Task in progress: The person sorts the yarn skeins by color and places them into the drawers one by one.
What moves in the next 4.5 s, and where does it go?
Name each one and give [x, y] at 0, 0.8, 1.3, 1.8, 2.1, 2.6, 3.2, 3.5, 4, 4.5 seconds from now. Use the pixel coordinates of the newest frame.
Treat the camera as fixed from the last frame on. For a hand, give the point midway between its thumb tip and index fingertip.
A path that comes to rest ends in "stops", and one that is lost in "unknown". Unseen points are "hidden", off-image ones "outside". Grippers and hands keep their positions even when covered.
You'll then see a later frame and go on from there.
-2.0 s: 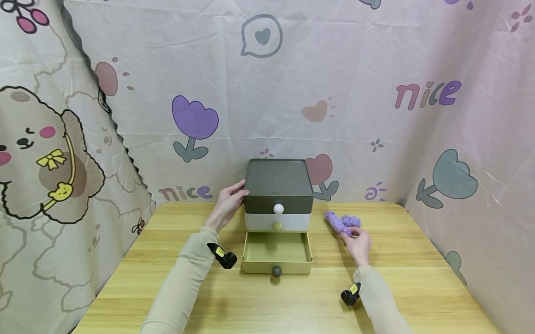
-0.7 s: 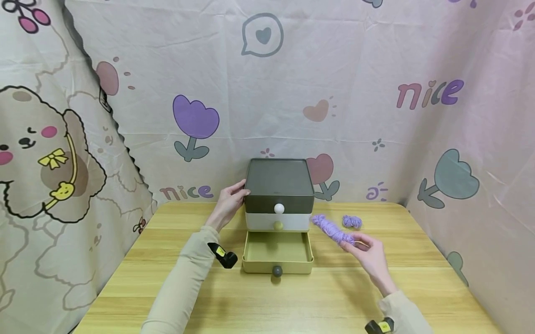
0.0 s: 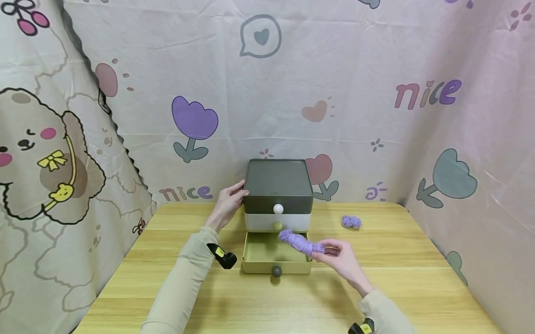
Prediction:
long purple yarn skein: [299, 242] [278, 244] [270, 245] [267, 246] [266, 247] [262, 250] stops
right hand: [310, 254] [285, 256] [275, 255] [270, 254] [269, 254] [269, 251] [271, 250] [274, 248] [290, 241] [312, 234]

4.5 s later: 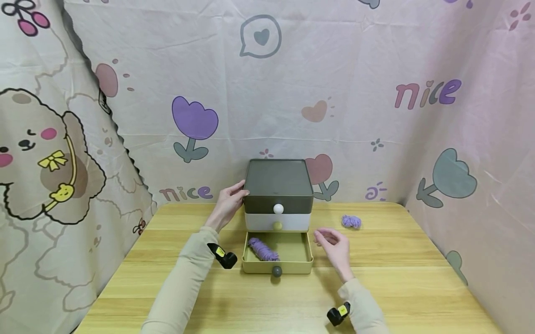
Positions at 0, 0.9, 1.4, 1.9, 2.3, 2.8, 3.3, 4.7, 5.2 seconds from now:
short purple yarn skein: [351, 222] [351, 222] [351, 222] [351, 221] [347, 221] [345, 222] [342, 222] [337, 225] [327, 231]
right hand: [312, 234] [346, 228] [352, 226] [352, 222] [349, 224] [346, 226] [344, 229] [339, 234] [330, 242]

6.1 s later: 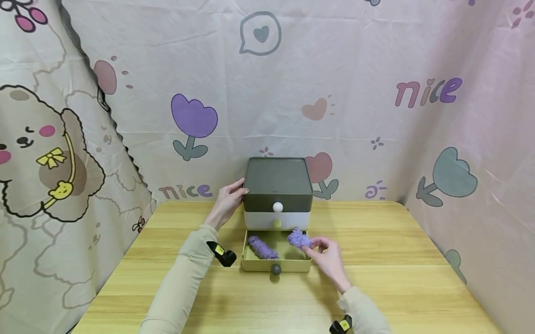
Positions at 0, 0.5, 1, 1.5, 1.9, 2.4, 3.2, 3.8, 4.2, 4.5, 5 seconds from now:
long purple yarn skein: [262, 248] [262, 248] [262, 248] [262, 248] [262, 248] [262, 248] [262, 248] [262, 248] [263, 245] [264, 242] [265, 237]
short purple yarn skein: [298, 239] [294, 250] [294, 250] [294, 250] [294, 250] [294, 250] [294, 250] [294, 250] [295, 246] [295, 241] [293, 237]
right hand: [301, 250] [302, 246] [302, 245] [292, 256] [280, 270] [274, 274] [270, 276] [271, 274] [272, 269] [273, 264] [272, 256]

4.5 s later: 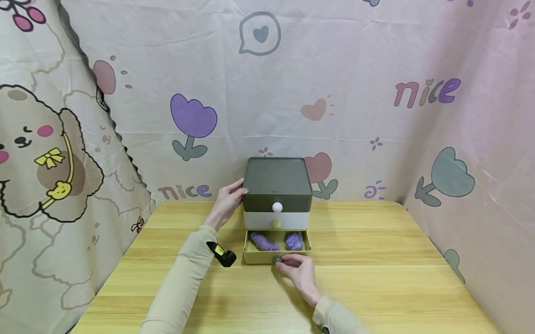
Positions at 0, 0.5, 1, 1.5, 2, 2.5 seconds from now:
yellow-green drawer with dark knob: [277, 250] [276, 245] [276, 241] [276, 238] stops
right hand: [273, 264] [272, 256] [272, 250] [272, 246] stops

